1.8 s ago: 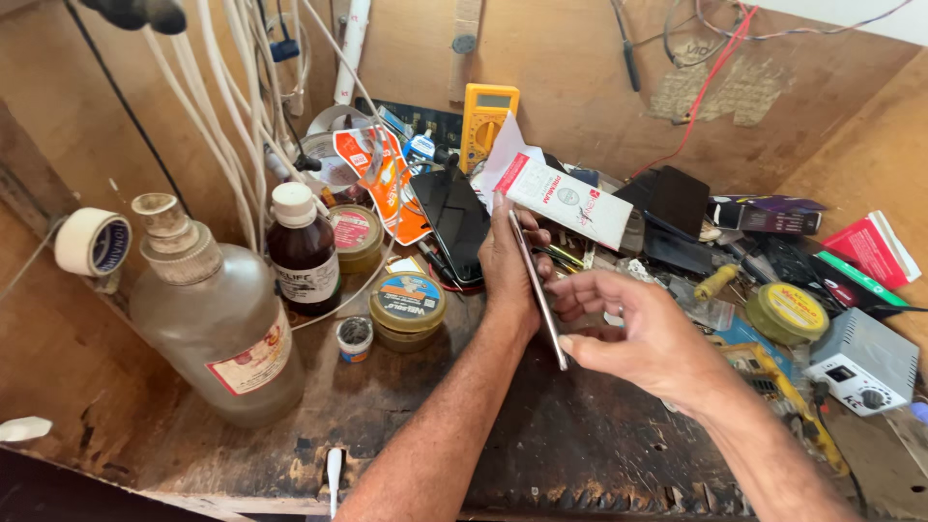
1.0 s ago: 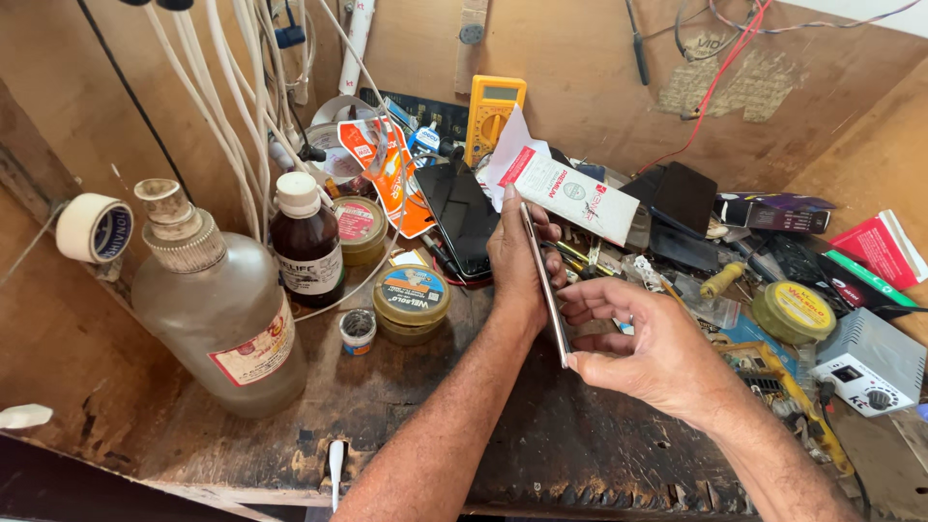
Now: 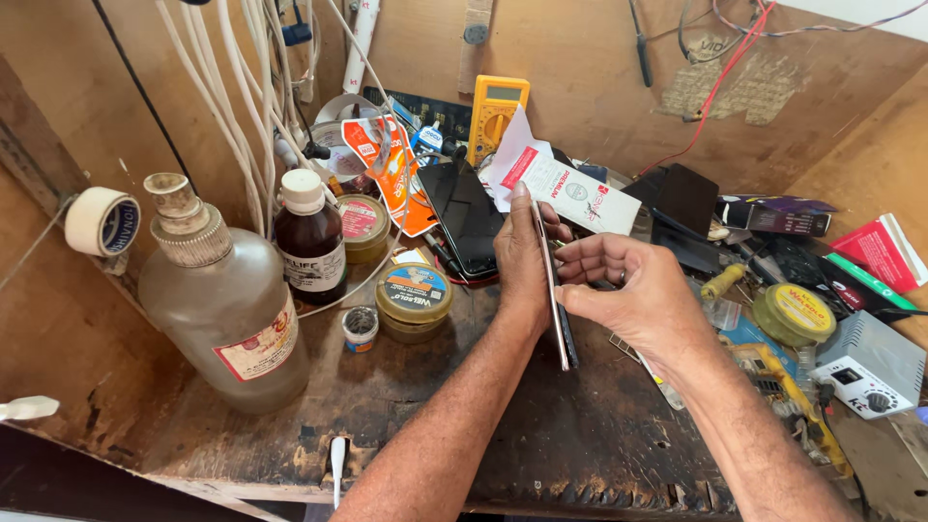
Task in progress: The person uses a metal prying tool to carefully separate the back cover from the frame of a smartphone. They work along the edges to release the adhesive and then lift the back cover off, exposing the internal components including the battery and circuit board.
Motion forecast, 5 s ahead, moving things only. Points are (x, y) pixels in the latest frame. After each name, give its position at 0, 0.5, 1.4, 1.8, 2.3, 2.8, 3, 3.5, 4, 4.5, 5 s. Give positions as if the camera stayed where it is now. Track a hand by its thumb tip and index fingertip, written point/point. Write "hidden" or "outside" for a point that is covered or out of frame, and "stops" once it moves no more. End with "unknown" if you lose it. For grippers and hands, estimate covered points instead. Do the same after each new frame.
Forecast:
rose-gold smartphone: (555, 286) (557, 285) (562, 286) (567, 288) (583, 279) (615, 249) (605, 249) (598, 247) (596, 250) (606, 262) (603, 260)
left hand: (512, 192)/(549, 216) (515, 191)/(553, 221) (524, 191)/(553, 224) (518, 197)/(551, 220) (525, 188)/(554, 217) (609, 249)/(613, 214) (603, 236)/(604, 216) (605, 249)/(568, 214) (602, 250)/(570, 216) (610, 258)/(566, 218) (613, 278)/(565, 224)
right hand: (559, 294)/(558, 264) (562, 282)/(563, 258) (563, 231)/(574, 241) (588, 261)/(581, 261) (625, 314)/(600, 306) (672, 289)/(634, 274) (673, 295)/(639, 313) (634, 307)/(649, 266) (628, 312)/(646, 260) (629, 309)/(657, 245) (636, 303)/(669, 250)

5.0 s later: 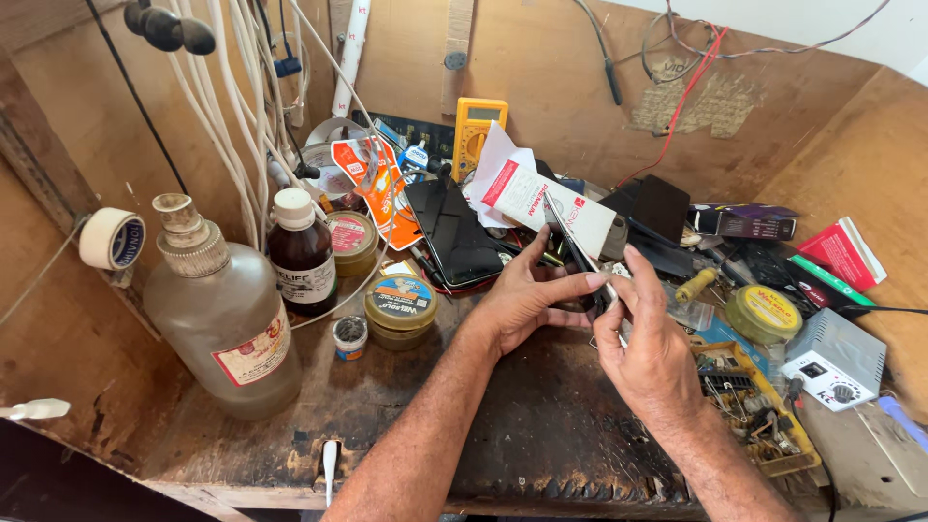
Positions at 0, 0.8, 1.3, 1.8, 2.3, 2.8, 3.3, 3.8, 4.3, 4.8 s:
left hand: (591, 281)/(547, 232) (572, 262)/(574, 223) (574, 264)/(584, 233) (568, 258)/(561, 215) (579, 273)/(544, 211) (603, 308)/(552, 212) stops
right hand: (613, 303)/(638, 252) (602, 304)/(600, 267) (614, 302)/(611, 274) (614, 296)/(611, 272) (610, 311)/(614, 289) (599, 233)/(593, 223) (589, 229)/(587, 220) (583, 226)/(584, 217) (582, 221)/(570, 196) (572, 217)/(567, 199)

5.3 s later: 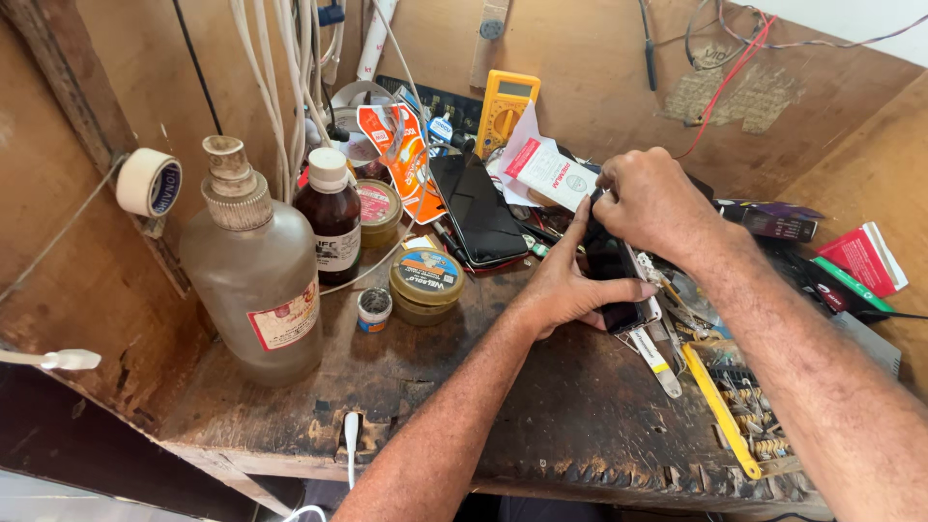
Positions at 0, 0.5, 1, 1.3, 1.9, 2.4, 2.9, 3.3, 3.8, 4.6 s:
rose-gold smartphone: (618, 267) (613, 264) (618, 259) (620, 260) (628, 259) (628, 258) (623, 260) (628, 258) (625, 249) (606, 231)
left hand: (645, 293)/(588, 193) (641, 294)/(585, 200) (642, 289)/(578, 198) (643, 289)/(580, 200) (660, 300)/(598, 191) (665, 302)/(599, 184) (653, 307)/(594, 197) (655, 304)/(597, 197) (654, 289)/(587, 185) (627, 246)/(601, 199)
right hand: (606, 201)/(605, 191) (597, 193)/(598, 187) (646, 211)/(632, 223) (647, 248)/(640, 245) (633, 204)/(629, 190) (629, 205)/(626, 188) (625, 199)/(617, 178) (627, 199)/(613, 177) (635, 181)/(626, 174) (664, 288)/(646, 278)

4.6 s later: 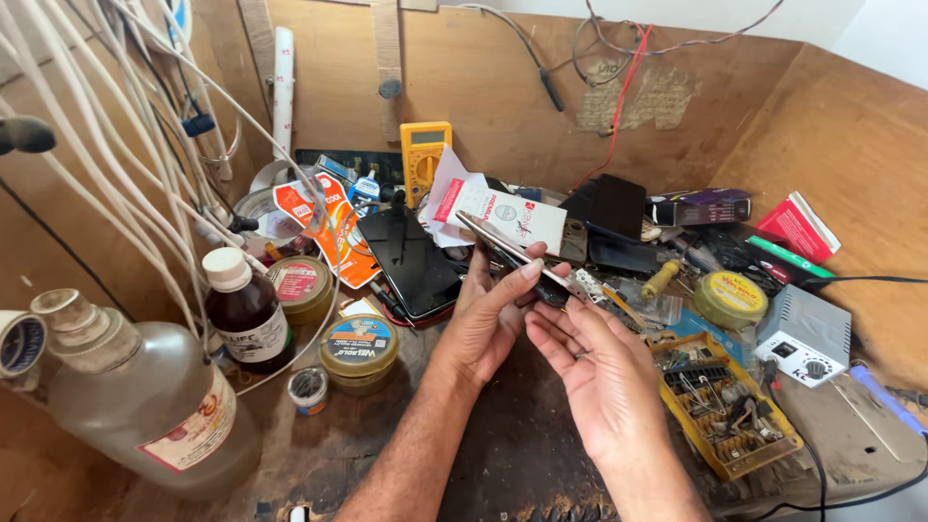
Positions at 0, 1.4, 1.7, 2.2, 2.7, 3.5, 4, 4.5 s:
rose-gold smartphone: (515, 260) (520, 287) (518, 289) (510, 291) (514, 289) (515, 288) (517, 282) (520, 281)
flat metal prying tool: (593, 375) (593, 375) (593, 375) (593, 375) (584, 358) (574, 338) (578, 293) (529, 254)
left hand: (531, 272)/(510, 226) (523, 287)/(484, 228) (522, 291)/(480, 227) (516, 286)/(473, 231) (519, 288)/(479, 230) (526, 287)/(475, 232) (525, 287)/(476, 227) (529, 288)/(480, 222)
right hand: (579, 304)/(564, 296) (549, 362)/(555, 312) (550, 362)/(552, 317) (556, 356)/(558, 321) (552, 329)/(547, 311) (580, 346)/(600, 341) (574, 279)/(565, 262) (525, 247)/(524, 239)

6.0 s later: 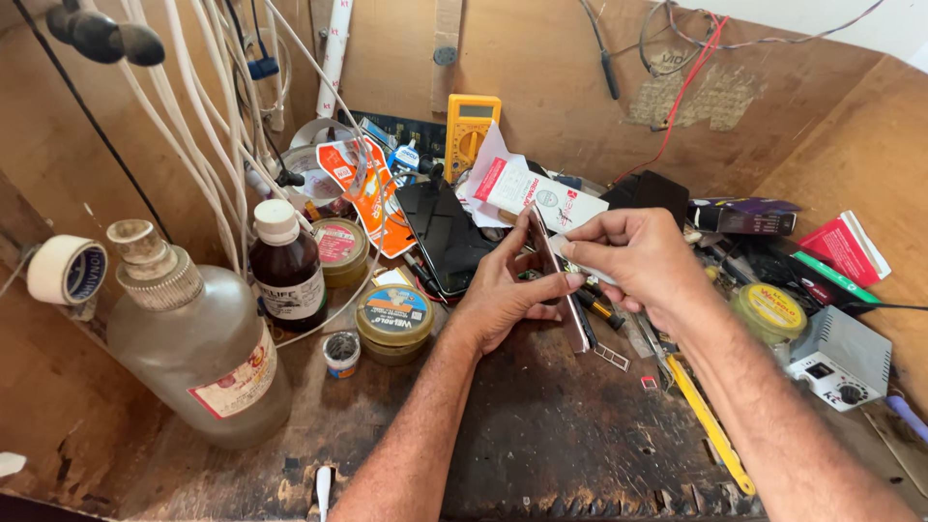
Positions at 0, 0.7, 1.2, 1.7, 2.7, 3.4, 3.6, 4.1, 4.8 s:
rose-gold smartphone: (561, 278) (560, 279) (561, 282) (565, 285) (577, 295) (578, 295) (576, 288) stops
flat metal prying tool: (571, 257) (573, 251) (564, 249) (580, 253) (590, 275) (594, 274) (636, 256) (569, 224) (564, 232)
left hand: (573, 285)/(529, 213) (568, 278)/(529, 210) (574, 284)/(535, 217) (574, 283)/(533, 219) (587, 296)/(549, 226) (589, 296)/(548, 227) (585, 294)/(541, 220) (583, 288)/(543, 215) (579, 287)/(540, 217)
right hand: (567, 249)/(566, 250) (560, 247)/(560, 235) (572, 249)/(573, 243) (568, 256)/(571, 242) (590, 276)/(595, 274) (598, 274)/(600, 269) (612, 245)/(611, 241) (567, 219)/(567, 213) (560, 222)/(558, 221)

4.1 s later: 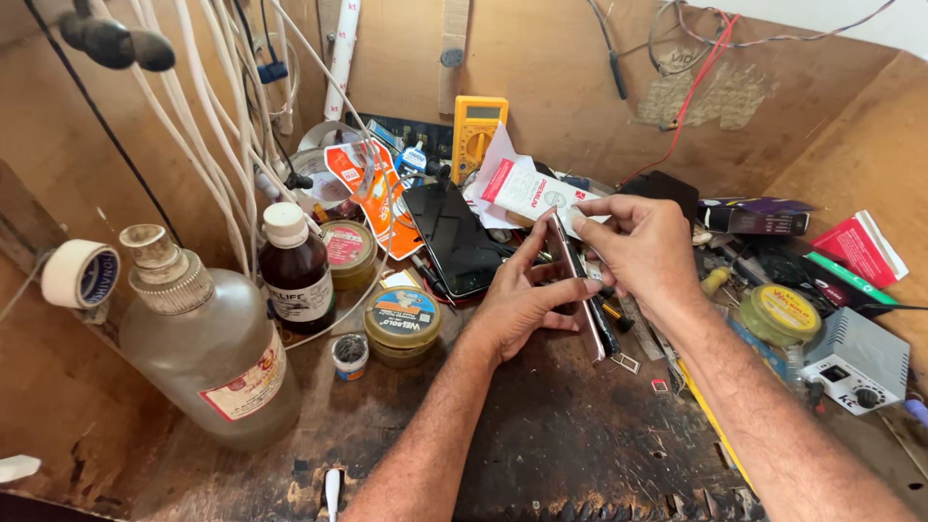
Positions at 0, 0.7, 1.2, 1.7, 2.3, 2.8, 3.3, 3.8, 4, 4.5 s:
rose-gold smartphone: (583, 286) (580, 286) (579, 288) (580, 286) (570, 275) (567, 260) (564, 260) (563, 261) (566, 264) (559, 262)
flat metal prying tool: (577, 226) (572, 234) (562, 225) (570, 226) (645, 263) (587, 215) (586, 214) (600, 239) (589, 225) (599, 225)
left hand: (591, 290)/(550, 217) (587, 289)/(547, 219) (586, 289)/(546, 217) (590, 286)/(541, 217) (589, 284)/(529, 191) (597, 296)/(536, 183) (594, 290)/(527, 180) (593, 290)/(526, 181) (594, 292)/(526, 182) (589, 283)/(515, 186)
right hand: (574, 221)/(575, 215) (567, 224)/(565, 223) (563, 219)/(567, 211) (568, 216)/(566, 208) (623, 235)/(617, 233) (591, 210)/(584, 200) (590, 211)/(589, 198) (584, 214)/(577, 209) (583, 214)/(579, 208) (571, 211)/(574, 193)

